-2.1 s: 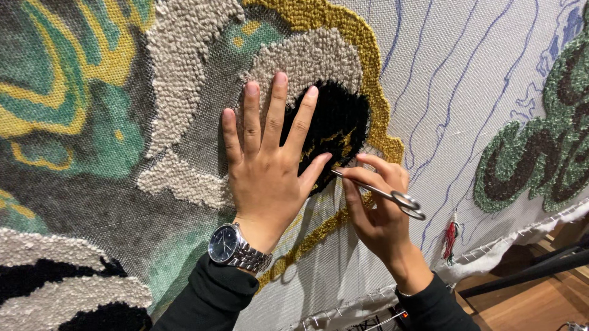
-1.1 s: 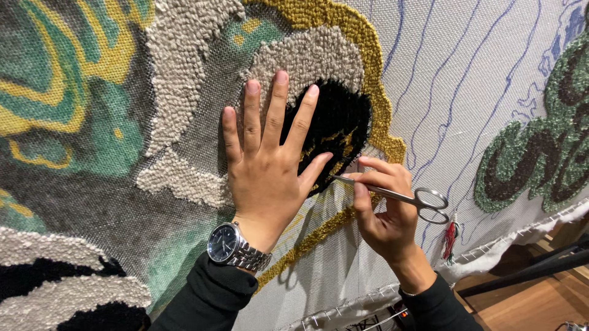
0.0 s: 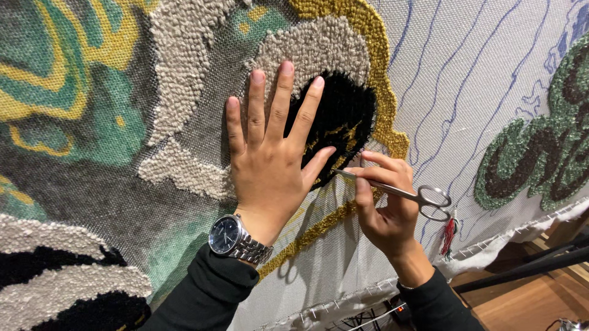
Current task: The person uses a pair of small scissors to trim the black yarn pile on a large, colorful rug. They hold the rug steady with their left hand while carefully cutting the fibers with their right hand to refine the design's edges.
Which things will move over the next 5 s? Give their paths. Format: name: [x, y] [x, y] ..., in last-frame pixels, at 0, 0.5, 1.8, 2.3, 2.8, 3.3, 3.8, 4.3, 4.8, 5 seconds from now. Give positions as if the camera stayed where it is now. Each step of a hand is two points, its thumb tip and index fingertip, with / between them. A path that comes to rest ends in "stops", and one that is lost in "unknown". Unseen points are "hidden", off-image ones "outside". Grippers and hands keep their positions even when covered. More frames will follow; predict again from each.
small silver scissors: [396, 191] [391, 191] [392, 193] [382, 193] [390, 198] [382, 197] [389, 200] stops
right hand: [358, 177]/[358, 172] [352, 178]/[351, 171] [353, 181]/[353, 176] [342, 178]/[342, 171] [351, 181]/[354, 176] [341, 180]/[343, 173] [349, 182]/[350, 177] [353, 181]/[354, 176] [348, 183]/[348, 177] [352, 182]/[354, 177]

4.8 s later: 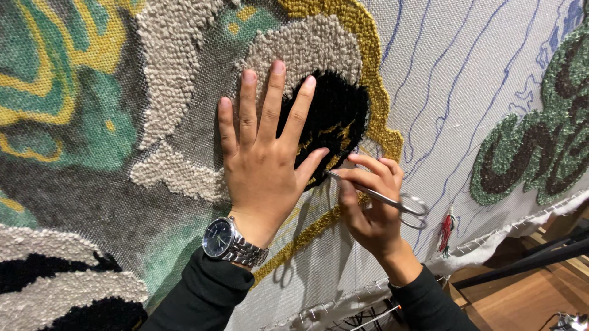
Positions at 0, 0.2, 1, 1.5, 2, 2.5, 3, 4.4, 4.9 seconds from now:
small silver scissors: [381, 197] [384, 197] [375, 196] [385, 196] [385, 196] [377, 196] [380, 195] [387, 197] [390, 188]
right hand: [343, 183]/[343, 177] [347, 182]/[349, 177] [337, 181]/[335, 172] [346, 181]/[347, 177] [346, 181]/[348, 177] [338, 181]/[338, 174] [339, 177]/[338, 170] [346, 178]/[346, 172] [349, 170]/[350, 163]

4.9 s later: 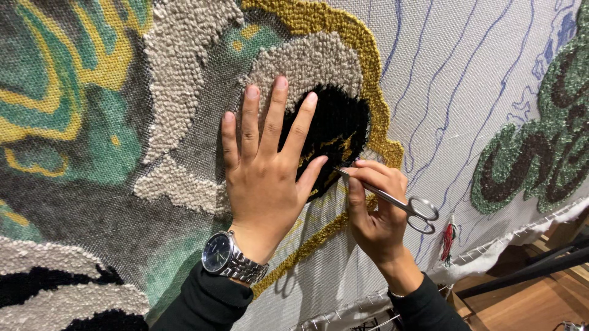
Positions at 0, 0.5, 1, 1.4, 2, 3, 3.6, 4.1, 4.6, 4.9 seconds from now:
small silver scissors: [390, 199] [411, 198] [398, 192] [403, 188] [419, 190] [389, 187] [396, 187] [401, 190] [388, 189] [398, 191]
left hand: [326, 156]/[312, 99] [332, 187]/[324, 147] [332, 191]/[326, 149] [322, 210]/[329, 176] [330, 213]/[334, 172] [333, 214]/[331, 169] stops
right hand: [349, 181]/[350, 174] [371, 181]/[365, 176] [351, 178]/[353, 170] [361, 176]/[358, 169] [378, 175]/[376, 167] [346, 173]/[345, 166] [352, 173]/[352, 167] [359, 175]/[358, 169] [345, 175]/[346, 167] [356, 175]/[355, 170]

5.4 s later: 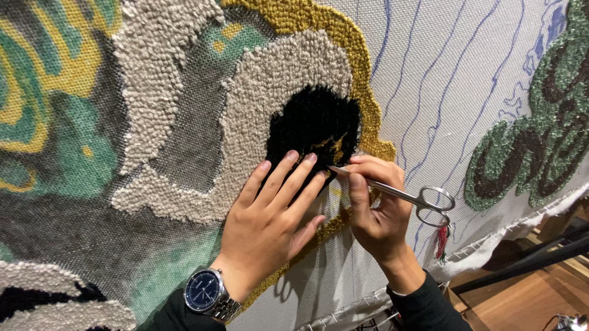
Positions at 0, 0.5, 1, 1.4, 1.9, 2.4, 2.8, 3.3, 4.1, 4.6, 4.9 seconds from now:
small silver scissors: [395, 191] [388, 191] [390, 188] [374, 189] [388, 190] [390, 191] [393, 192] [388, 185] [392, 180] stops
right hand: [351, 176]/[350, 171] [343, 175]/[342, 171] [347, 173]/[345, 168] [335, 175]/[337, 168] [346, 174]/[346, 169] [348, 175]/[346, 169] [348, 175]/[346, 170] [343, 172]/[343, 165] [348, 167]/[348, 162] [352, 167]/[350, 162] [347, 168]/[347, 163]

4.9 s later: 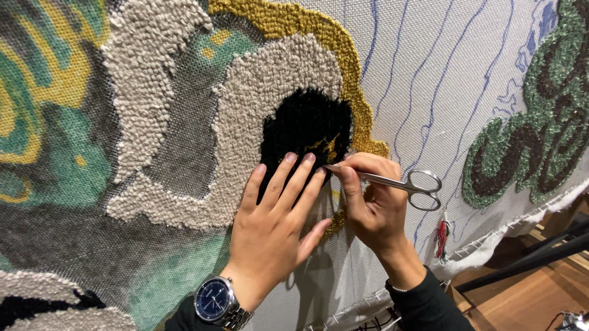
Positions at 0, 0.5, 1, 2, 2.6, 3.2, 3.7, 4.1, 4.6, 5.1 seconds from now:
small silver scissors: [387, 181] [391, 181] [373, 180] [387, 185] [386, 185] [415, 169] [424, 158] [429, 163] [407, 178] [403, 178]
left hand: [328, 221]/[320, 169] [329, 220]/[320, 169] [330, 226]/[322, 176] [335, 237]/[331, 181] [335, 232]/[328, 178] [337, 229]/[322, 171] [342, 225]/[331, 171] [343, 221]/[320, 162] [338, 227]/[328, 176] [339, 225]/[327, 171]
right hand: [342, 171]/[342, 166] [350, 170]/[348, 165] [332, 169]/[333, 164] [341, 173]/[341, 168] [339, 173]/[341, 166] [390, 166]/[383, 154] [400, 158]/[393, 145] [406, 160]/[393, 153] [376, 173]/[369, 166] [374, 170]/[367, 163]

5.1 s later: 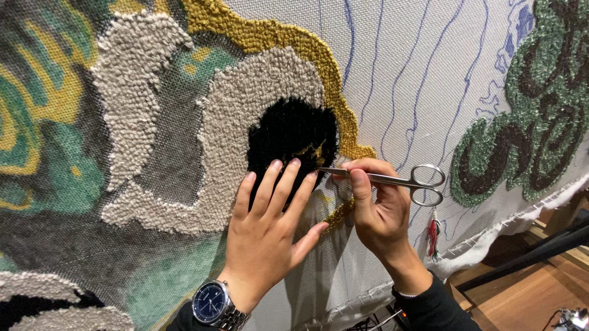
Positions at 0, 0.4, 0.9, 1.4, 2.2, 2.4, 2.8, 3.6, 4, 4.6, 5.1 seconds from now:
small silver scissors: [384, 179] [378, 179] [369, 178] [377, 179] [378, 178] [375, 176] [377, 178] [377, 174] [372, 173] [358, 179] [370, 177]
right hand: [356, 173]/[350, 165] [346, 174]/[343, 166] [335, 172]/[331, 167] [347, 171]/[345, 164] [348, 172]/[344, 165] [344, 171]/[342, 163] [346, 171]/[344, 162] [348, 169]/[343, 164] [338, 166]/[336, 159] [323, 167]/[324, 163] [336, 168]/[336, 162]

